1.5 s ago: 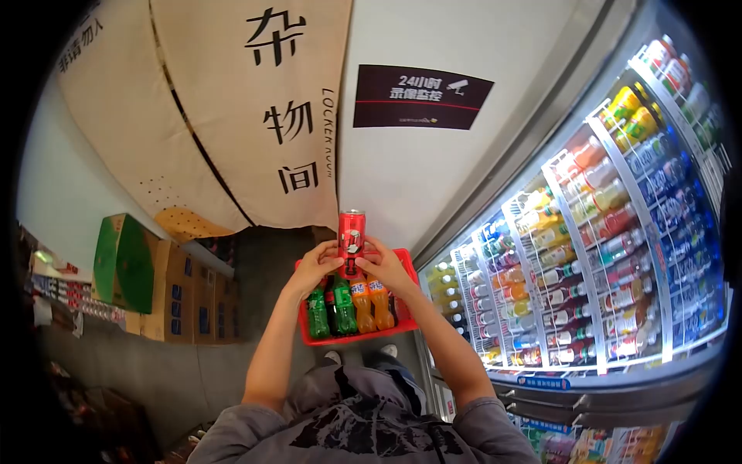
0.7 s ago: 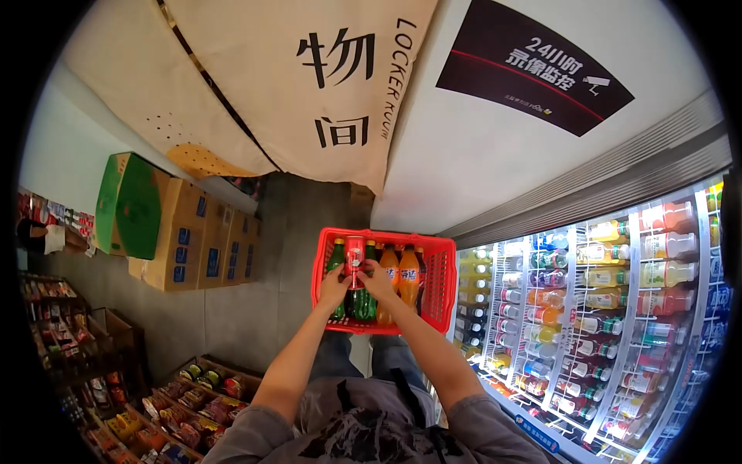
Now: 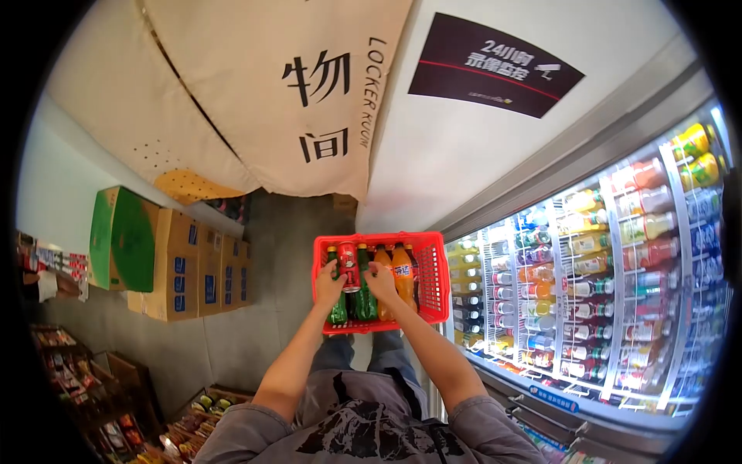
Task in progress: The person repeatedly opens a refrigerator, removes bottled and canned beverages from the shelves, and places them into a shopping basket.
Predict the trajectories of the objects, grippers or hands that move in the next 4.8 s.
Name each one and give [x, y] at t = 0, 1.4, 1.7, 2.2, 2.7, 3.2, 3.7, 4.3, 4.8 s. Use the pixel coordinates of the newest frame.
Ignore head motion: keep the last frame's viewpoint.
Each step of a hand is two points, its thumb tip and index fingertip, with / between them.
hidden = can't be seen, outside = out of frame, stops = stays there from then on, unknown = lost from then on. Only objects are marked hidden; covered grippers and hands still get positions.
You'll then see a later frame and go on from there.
glass refrigerator door: [545, 447] [545, 447] [545, 447] outside outside outside outside outside hidden
left hand: [345, 276]/[335, 260] [550, 450]/[563, 436] [553, 455]/[564, 443] [566, 444]/[573, 436] [542, 438]/[549, 433] [527, 458]/[536, 452] outside outside outside
right hand: [364, 271]/[371, 262] [561, 462]/[568, 456] [563, 455]/[565, 450] [568, 445]/[554, 443] [571, 447]/[558, 445] outside/[523, 463] outside outside outside

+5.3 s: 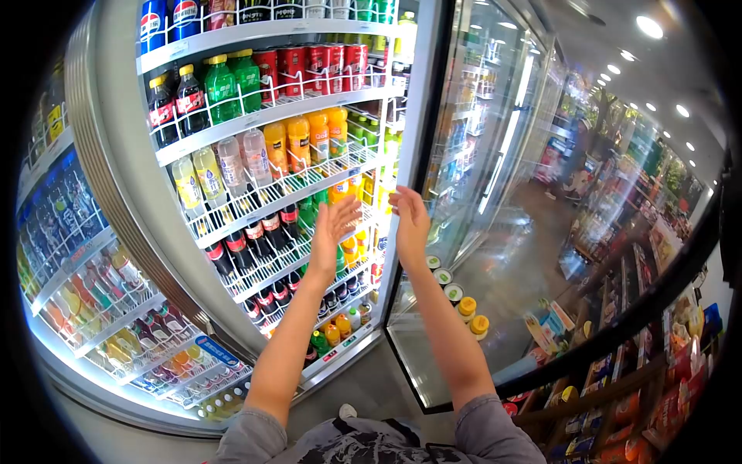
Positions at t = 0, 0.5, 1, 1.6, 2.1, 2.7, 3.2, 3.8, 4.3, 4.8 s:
red Coca-Cola can: [334, 67] [334, 67] [334, 67] [339, 71] [346, 52] [339, 136] [349, 201] [264, 295] [198, 390] [172, 427]
left hand: [322, 202]/[354, 198] [304, 113]/[326, 113] [316, 65]/[315, 52] [338, 64]/[321, 61] [341, 56]/[327, 39] [321, 122]/[319, 113] [338, 232]/[329, 207] [272, 348]/[247, 317] [214, 423]/[189, 399] [186, 449]/[170, 432]
right hand: [402, 199]/[398, 189] [370, 135]/[365, 130] [351, 65]/[350, 59] [345, 64]/[343, 60] [352, 60]/[354, 49] [331, 149]/[347, 111] [345, 215]/[359, 186] [270, 335]/[268, 285] [214, 419]/[192, 375] [191, 444]/[170, 410]

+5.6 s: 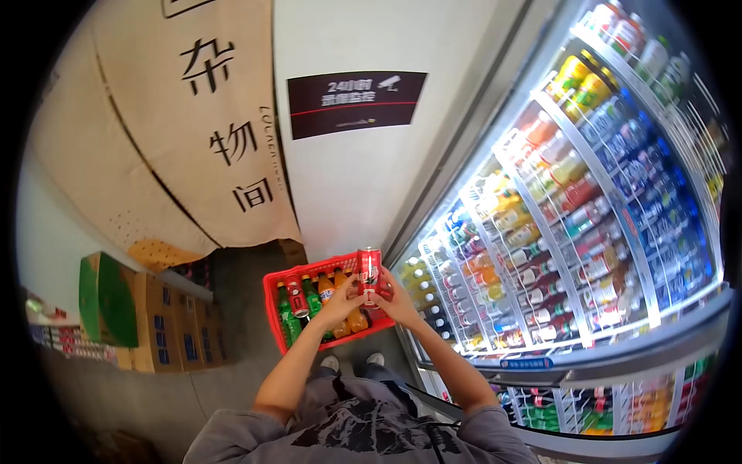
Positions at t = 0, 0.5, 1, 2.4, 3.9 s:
red Coca-Cola can: [370, 276] [311, 304] [304, 322] [299, 330] [299, 330]
glass refrigerator door: [591, 447] [591, 447] [591, 447] [591, 447] [633, 444]
left hand: [368, 297]/[365, 277] [314, 322]/[304, 307] [310, 338]/[301, 326] [323, 289]/[318, 277] [530, 405]/[538, 395]
right hand: [372, 295]/[382, 266] [317, 318]/[319, 294] [310, 334]/[311, 311] [340, 298]/[344, 287] [561, 401]/[545, 399]

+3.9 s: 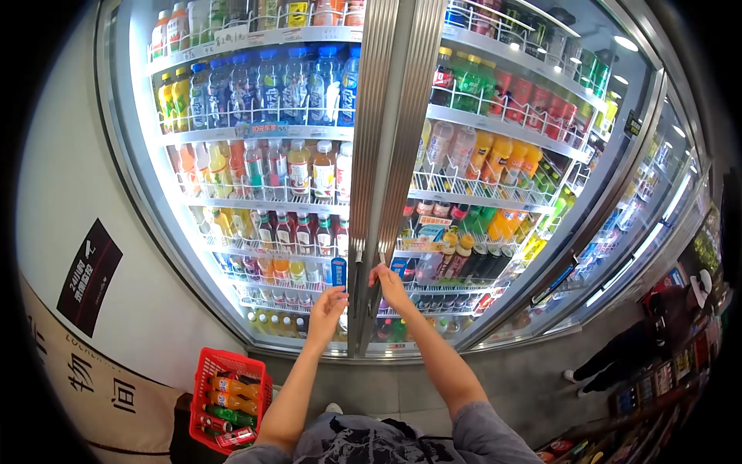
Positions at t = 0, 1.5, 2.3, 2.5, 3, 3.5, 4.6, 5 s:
glass refrigerator door: [493, 191] [537, 343] [654, 395] [662, 304] stops
left hand: [344, 301]/[343, 289] [411, 373]/[419, 364] [543, 437]/[554, 445] [537, 388]/[557, 394] [534, 221]/[547, 227] [560, 106]/[568, 116] [564, 118]/[562, 111] [571, 123]/[573, 104]
right hand: [379, 265]/[371, 278] [441, 404]/[430, 405] [566, 436]/[584, 419] [577, 411]/[591, 394] [582, 255]/[581, 244] [588, 158]/[579, 152] [578, 125]/[577, 116] [582, 128]/[586, 120]

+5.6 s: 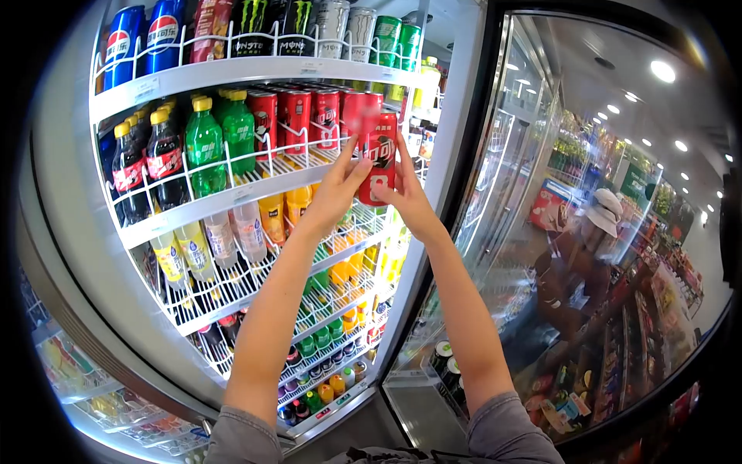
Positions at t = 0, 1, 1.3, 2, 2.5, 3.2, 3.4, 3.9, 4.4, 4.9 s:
red Coca-Cola can: [377, 158] [426, 390] [367, 458] outside outside hidden hidden hidden hidden hidden
left hand: [370, 163]/[357, 136] [429, 427]/[404, 367] outside/[337, 439] outside outside unknown
right hand: [374, 191]/[399, 134] [434, 435]/[446, 364] outside/[386, 437] outside outside unknown

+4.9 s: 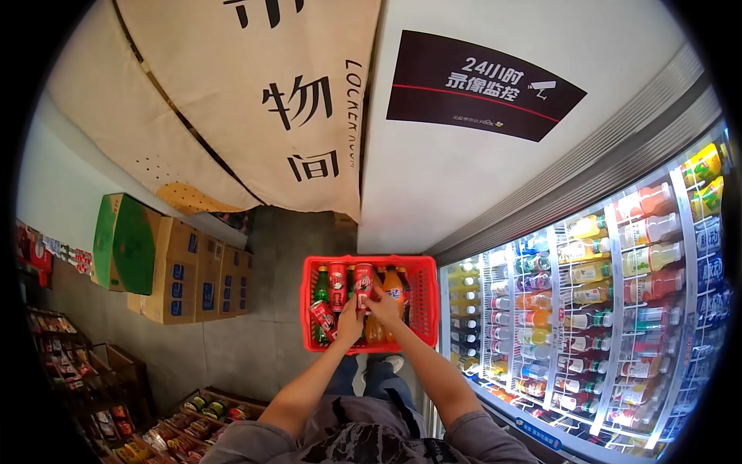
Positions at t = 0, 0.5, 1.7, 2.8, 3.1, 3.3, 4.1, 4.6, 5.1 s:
left hand: [363, 310]/[355, 292] [359, 315]/[356, 300] [520, 434]/[532, 418] outside outside outside outside outside outside
right hand: [363, 298]/[371, 287] [364, 296]/[377, 281] [541, 453]/[549, 442] outside outside outside outside outside outside

